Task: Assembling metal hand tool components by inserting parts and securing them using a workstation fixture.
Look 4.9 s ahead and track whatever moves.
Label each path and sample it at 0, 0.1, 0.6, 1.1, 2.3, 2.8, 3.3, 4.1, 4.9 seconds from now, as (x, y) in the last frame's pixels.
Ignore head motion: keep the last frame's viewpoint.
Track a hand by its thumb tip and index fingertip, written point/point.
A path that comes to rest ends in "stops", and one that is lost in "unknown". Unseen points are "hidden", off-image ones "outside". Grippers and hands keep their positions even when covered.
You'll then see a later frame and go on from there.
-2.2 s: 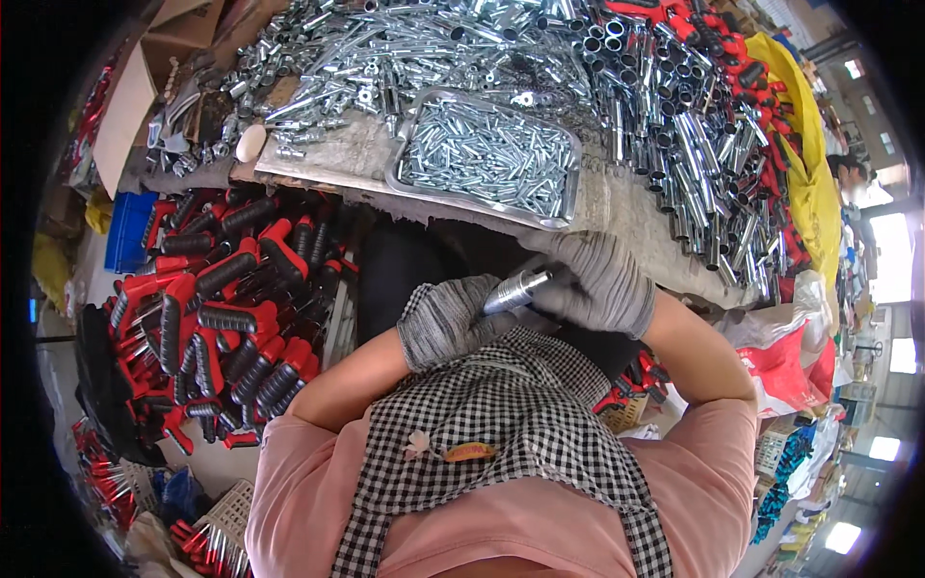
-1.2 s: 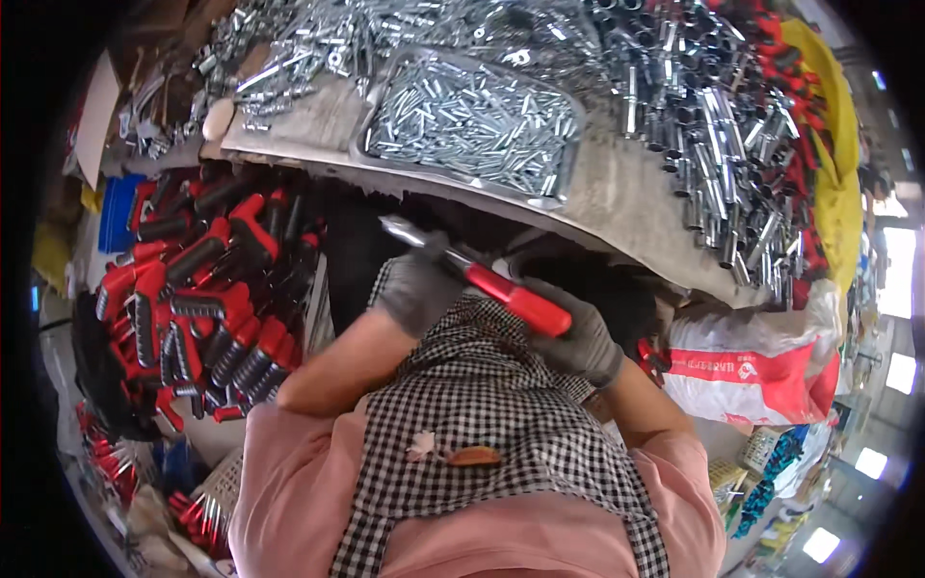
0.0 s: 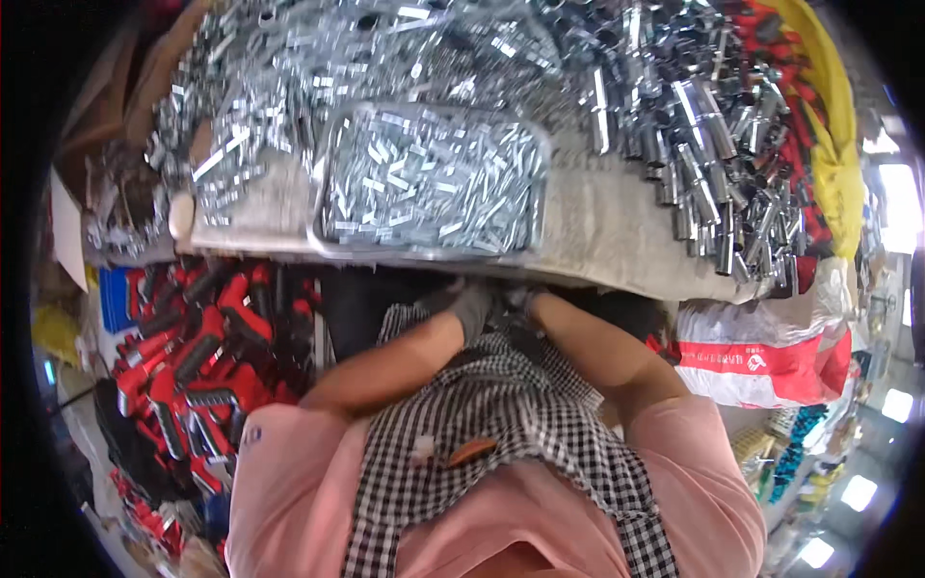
red-handled socket wrench: hidden hidden hidden hidden (514, 363) (607, 363) (634, 356) hidden hidden
left hand: (506, 270)/(524, 273) (512, 302)/(513, 282) (502, 309)/(495, 298) (481, 329)/(479, 322) (432, 278)/(451, 297) (662, 360)/(662, 325) (539, 328)/(540, 319) (335, 63)/(326, 42) (467, 299)/(469, 220)
right hand: (492, 264)/(492, 258) (484, 268)/(485, 260) (482, 263)/(483, 253) (477, 266)/(477, 255) (553, 407)/(545, 376) (652, 419)/(629, 387) (609, 356)/(624, 337) (537, 346)/(532, 346) (482, 338)/(472, 276)

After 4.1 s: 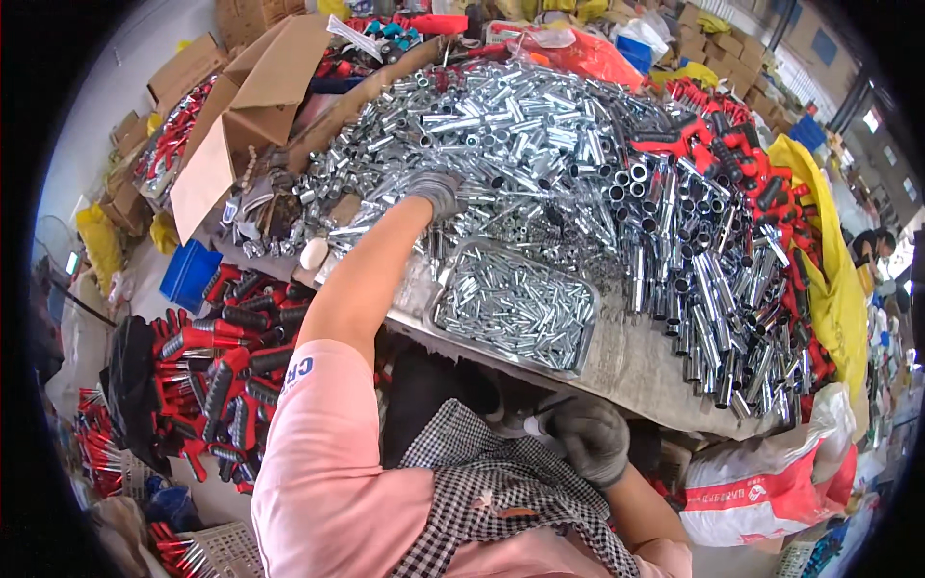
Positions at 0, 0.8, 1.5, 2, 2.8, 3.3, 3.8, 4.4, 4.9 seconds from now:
metal swivel shaft: hidden (547, 363) (599, 373) (621, 369) (595, 425) (665, 435) (593, 440) (655, 421) (639, 424)
short metal sleeve: hidden hidden hidden hidden (596, 408) (658, 403) (578, 434) (649, 408) (634, 410)
left hand: (463, 202)/(459, 183) (540, 363)/(549, 322) (578, 377)/(617, 311) (545, 159)/(538, 152) (603, 418)/(592, 401) (619, 326)/(631, 306) (554, 450)/(582, 440) (699, 307)/(661, 259) (633, 330)/(635, 313)
right hand: (568, 429)/(566, 425) (536, 404)/(535, 370) (577, 400)/(575, 369) (606, 394)/(612, 375) (573, 455)/(594, 394) (670, 450)/(661, 423) (585, 454)/(599, 414) (653, 442)/(655, 429) (641, 448)/(642, 432)

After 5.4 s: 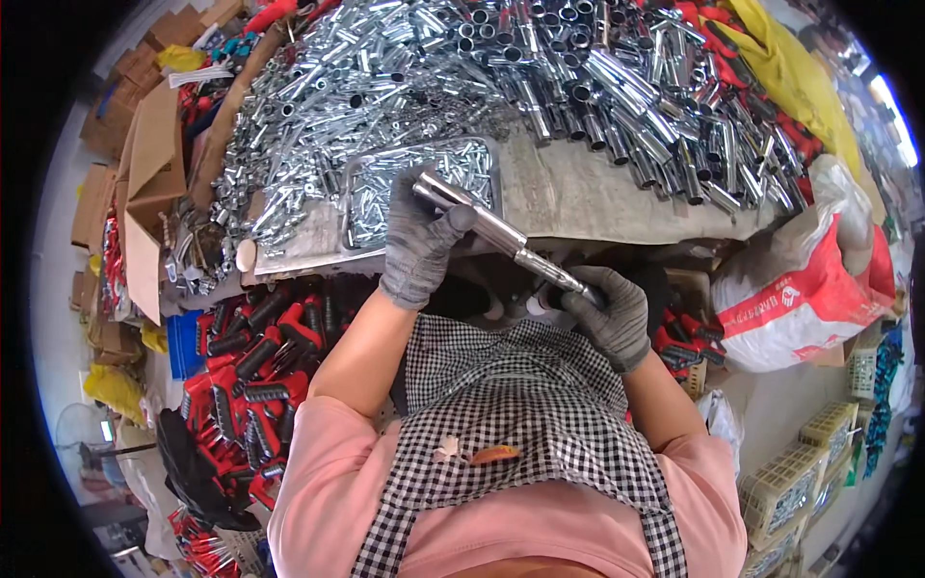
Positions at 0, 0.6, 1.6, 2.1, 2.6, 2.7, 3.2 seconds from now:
metal swivel shaft: (556, 276) (553, 293) (532, 278) (559, 268) (553, 293) (550, 298) (545, 296)
long chrome socket tube: (471, 212) (469, 270) (504, 265) (521, 248) (529, 282) (533, 290) (503, 284)
left hand: (472, 218)/(437, 174) (442, 266)/(443, 247) (484, 230)/(482, 212) (463, 181)/(464, 174) (514, 286)/(510, 278) (517, 295)/(514, 286) (480, 248)/(487, 239)
right hand: (569, 300)/(574, 275) (545, 311)/(550, 287) (511, 299)/(516, 270) (537, 279)/(543, 253) (524, 310)/(528, 278) (522, 314)/(527, 282) (518, 316)/(524, 286)

